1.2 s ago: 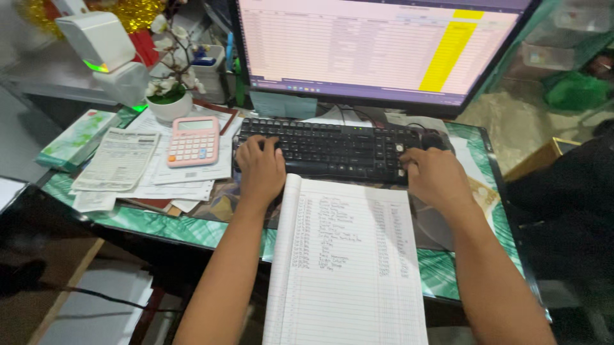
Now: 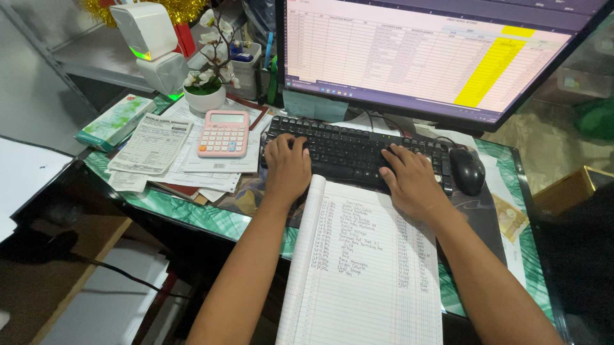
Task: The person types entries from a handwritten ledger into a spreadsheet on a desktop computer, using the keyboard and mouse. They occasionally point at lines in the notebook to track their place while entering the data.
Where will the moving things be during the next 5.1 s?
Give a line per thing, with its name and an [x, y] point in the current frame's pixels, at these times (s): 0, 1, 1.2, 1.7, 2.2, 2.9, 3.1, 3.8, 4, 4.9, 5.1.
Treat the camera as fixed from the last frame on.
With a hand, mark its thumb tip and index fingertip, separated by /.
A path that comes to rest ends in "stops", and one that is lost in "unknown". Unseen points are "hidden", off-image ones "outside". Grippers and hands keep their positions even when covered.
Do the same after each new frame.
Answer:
right hand: [383, 170]/[384, 151] [452, 183]/[443, 177] [440, 188]/[429, 183] [428, 188]/[416, 180] [423, 188]/[414, 180] [419, 189]/[414, 181] [414, 188]/[411, 179] [403, 191]/[402, 180] [403, 191]/[401, 179] [387, 194]/[388, 173] [370, 192]/[375, 167]

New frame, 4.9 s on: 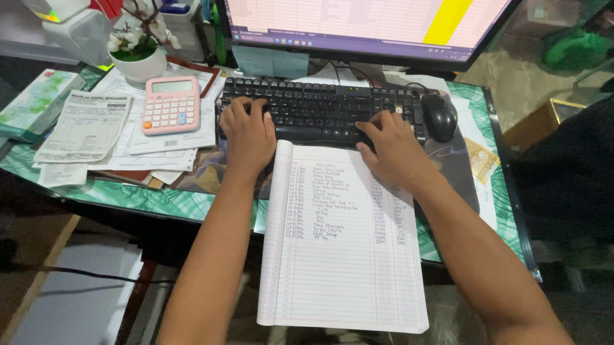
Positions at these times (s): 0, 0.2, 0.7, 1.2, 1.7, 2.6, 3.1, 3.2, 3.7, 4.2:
left hand: [269, 116]/[262, 101] [269, 117]/[262, 102] [268, 116]/[261, 100] [272, 118]/[275, 99] [257, 114]/[265, 100] [265, 117]/[261, 104] stops
right hand: [360, 148]/[359, 125] [342, 148]/[345, 121] [316, 122]/[322, 112] [314, 124]/[320, 104] [317, 124]/[321, 104] [390, 120]/[380, 117] [405, 143]/[392, 139] [404, 139]/[392, 137] [390, 137]/[390, 135] [382, 142]/[371, 137]

